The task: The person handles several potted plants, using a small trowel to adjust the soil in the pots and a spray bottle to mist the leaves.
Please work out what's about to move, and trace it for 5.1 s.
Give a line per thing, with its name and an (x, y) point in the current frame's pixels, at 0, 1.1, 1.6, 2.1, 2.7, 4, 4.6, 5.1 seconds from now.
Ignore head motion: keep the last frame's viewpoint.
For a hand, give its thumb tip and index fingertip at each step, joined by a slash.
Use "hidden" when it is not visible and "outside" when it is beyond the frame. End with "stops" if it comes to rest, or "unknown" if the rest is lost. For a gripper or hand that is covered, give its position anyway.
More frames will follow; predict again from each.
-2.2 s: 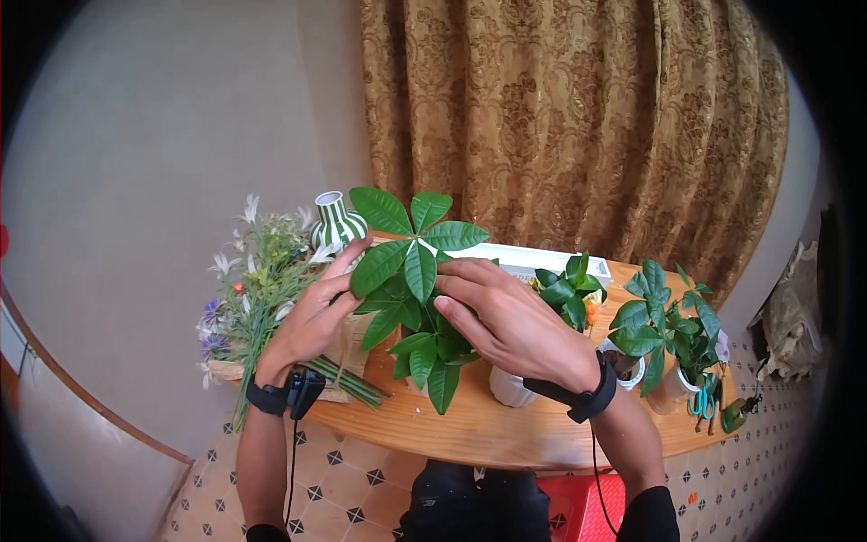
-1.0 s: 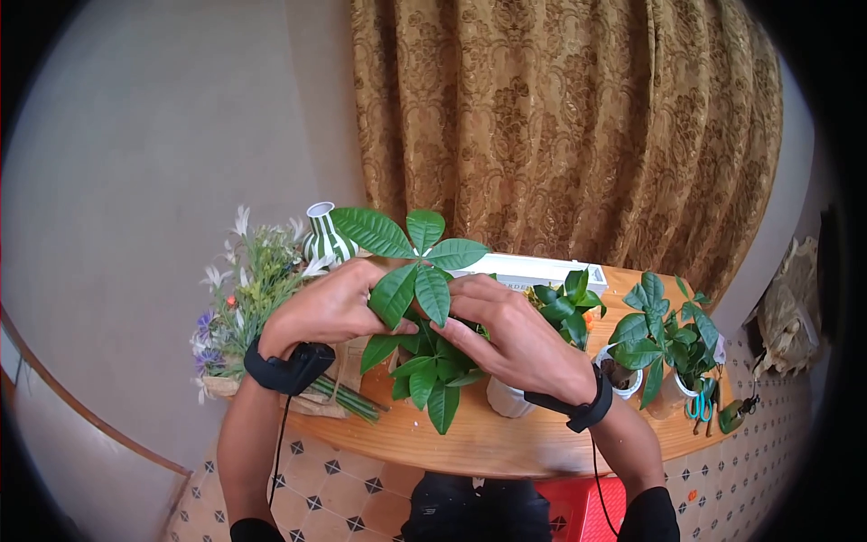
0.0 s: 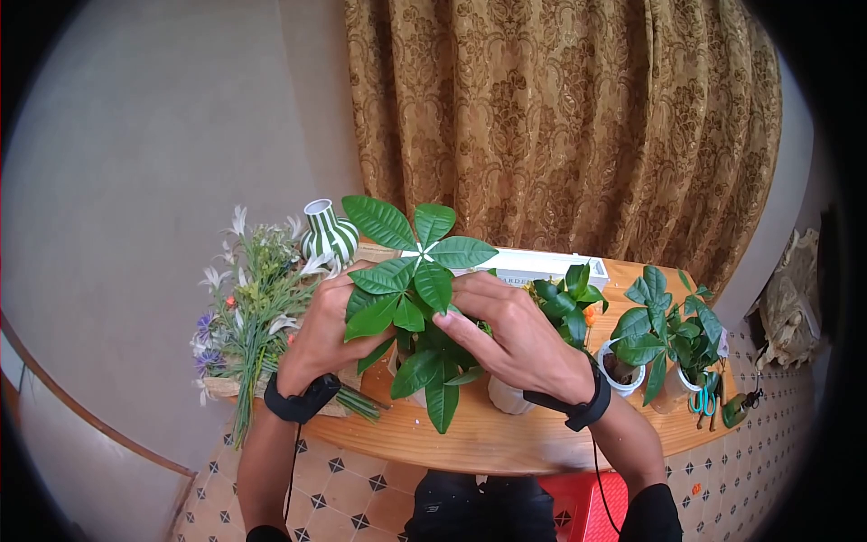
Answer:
left hand: (395, 321)/(405, 296) (398, 312)/(399, 286) (405, 306)/(405, 280) (403, 319)/(400, 286) (376, 278)/(383, 260) (374, 260)/(381, 266) (376, 273)/(381, 259) (389, 280)/(397, 270)

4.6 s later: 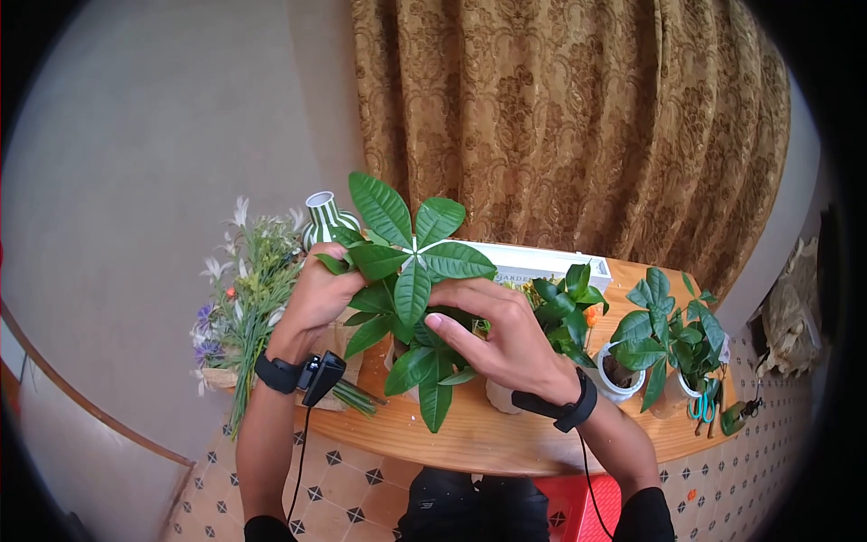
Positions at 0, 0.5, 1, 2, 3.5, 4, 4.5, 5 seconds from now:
left hand: (373, 268)/(379, 254) (384, 275)/(394, 265) (389, 285)/(398, 272) (395, 290)/(395, 280) (392, 290)/(396, 274) (399, 278)/(402, 273) (390, 289)/(395, 276) (404, 291)/(404, 271)

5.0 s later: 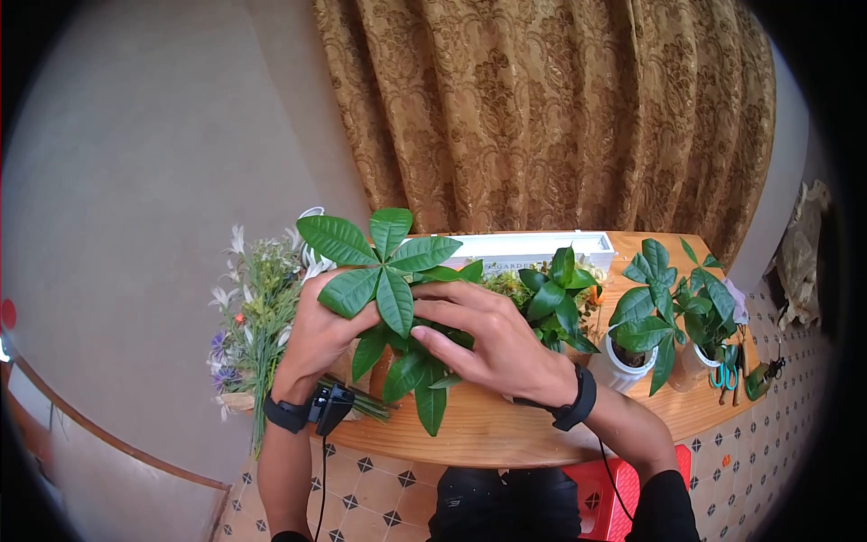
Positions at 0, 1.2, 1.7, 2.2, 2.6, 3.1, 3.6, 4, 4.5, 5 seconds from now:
left hand: (384, 300)/(384, 280) (386, 304)/(380, 280) (377, 332)/(367, 271) (326, 297)/(318, 251) (344, 281)/(319, 220) (373, 295)/(381, 257) (388, 295)/(400, 249) (389, 291)/(399, 245) (310, 302)/(308, 263) (260, 385)/(266, 393)
right hand: (423, 334)/(413, 309) (419, 285)/(422, 269) (426, 293)/(429, 280) (449, 353)/(447, 330) (421, 312)/(418, 281) (427, 301)/(427, 290) (421, 299)/(421, 283) (426, 318)/(425, 303) (446, 385)/(451, 363) (545, 452)/(561, 452)

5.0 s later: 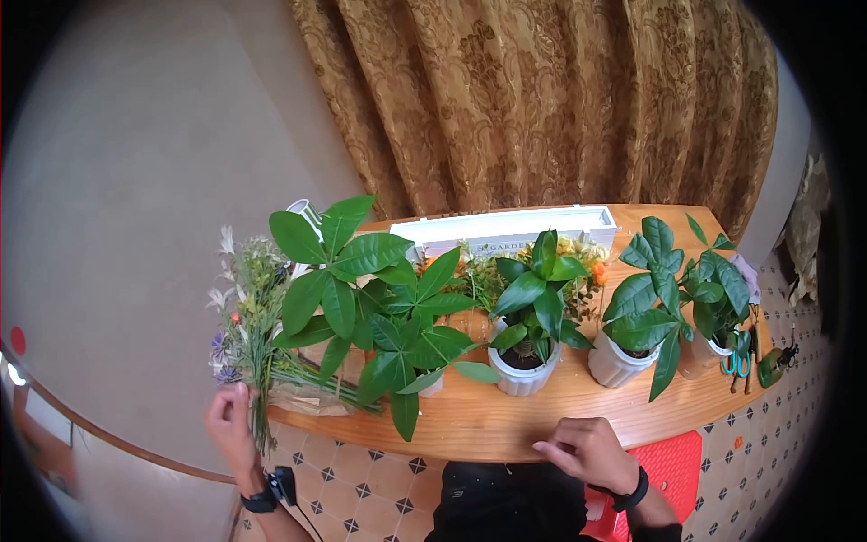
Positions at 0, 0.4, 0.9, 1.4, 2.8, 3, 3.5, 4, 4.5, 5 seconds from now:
tall potted money tree plant: (385, 312) (385, 312) (385, 312) (385, 312) (370, 310) (375, 309) (372, 311) (373, 311) (366, 313) (364, 315)
left hand: (245, 388)/(252, 396) (357, 417)/(335, 398) (390, 434)/(361, 409) (392, 441)/(369, 418) (299, 251)/(314, 219) (296, 240)/(322, 225) (295, 253)/(330, 238) (301, 259)/(333, 234) (316, 257)/(325, 236) (311, 264)/(323, 243)
right hand: (537, 453)/(555, 453) (561, 436)/(573, 444) (563, 436)/(573, 442) (563, 436)/(572, 442) (556, 460)/(572, 458) (544, 470)/(562, 459) (400, 259)/(403, 239) (403, 226)/(395, 223) (388, 235)/(382, 223) (379, 233)/(376, 217)

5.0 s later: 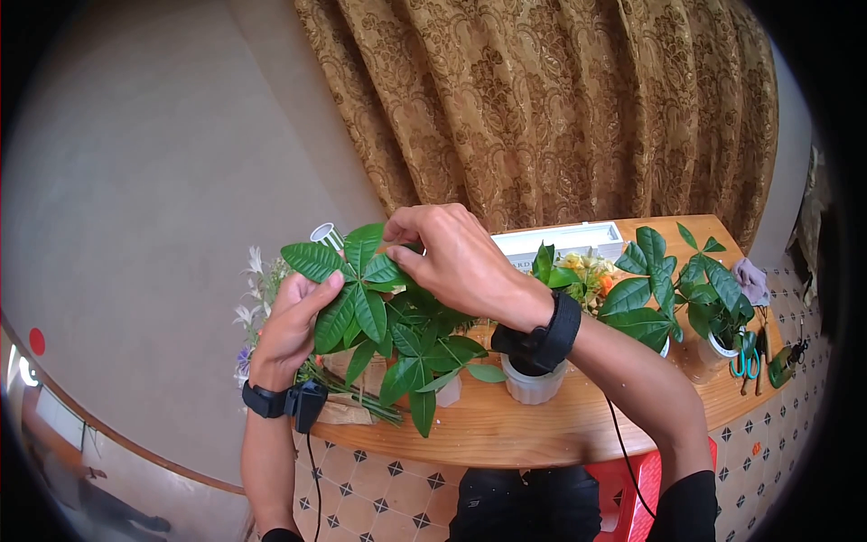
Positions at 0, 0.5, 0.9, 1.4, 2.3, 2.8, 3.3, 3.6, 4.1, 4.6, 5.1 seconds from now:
left hand: (342, 278)/(352, 261) (328, 310)/(348, 266) (325, 291)/(344, 265) (337, 300)/(346, 271) (355, 299)/(353, 272) (357, 299)/(354, 271) (365, 296)/(352, 273) (360, 293)/(350, 282) (354, 288)/(341, 278) (352, 287)/(340, 274) (351, 313)/(340, 275)
right hand: (400, 251)/(398, 238) (382, 287)/(379, 265) (365, 345)/(356, 322) (359, 312)/(355, 300) (371, 259)/(379, 254) (372, 256)/(375, 255) (375, 276)/(383, 265) (387, 316)/(393, 290) (415, 318)/(411, 309) (407, 301)/(403, 290) (392, 330)/(396, 311)

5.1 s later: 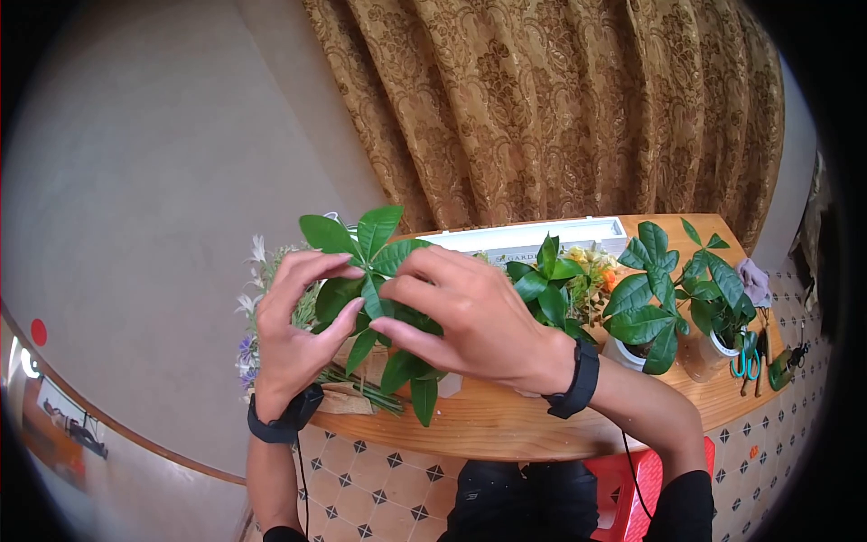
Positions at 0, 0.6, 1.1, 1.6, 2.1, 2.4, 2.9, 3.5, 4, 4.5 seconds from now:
left hand: (354, 300)/(343, 261) (315, 277)/(322, 271) (340, 277)/(347, 273) (354, 283)/(360, 269) (354, 283)/(361, 269) (324, 285)/(350, 264) (374, 293)/(360, 269) (374, 301)/(364, 273) (309, 258)/(349, 268) (343, 268)/(361, 255)
right hand: (394, 317)/(399, 298) (434, 269)/(427, 234) (408, 286)/(405, 254) (424, 281)/(400, 240) (408, 290)/(401, 274) (404, 283)/(399, 270) (395, 273)/(385, 258) (392, 288)/(389, 278) (405, 272)/(398, 263) (389, 256)/(378, 249)

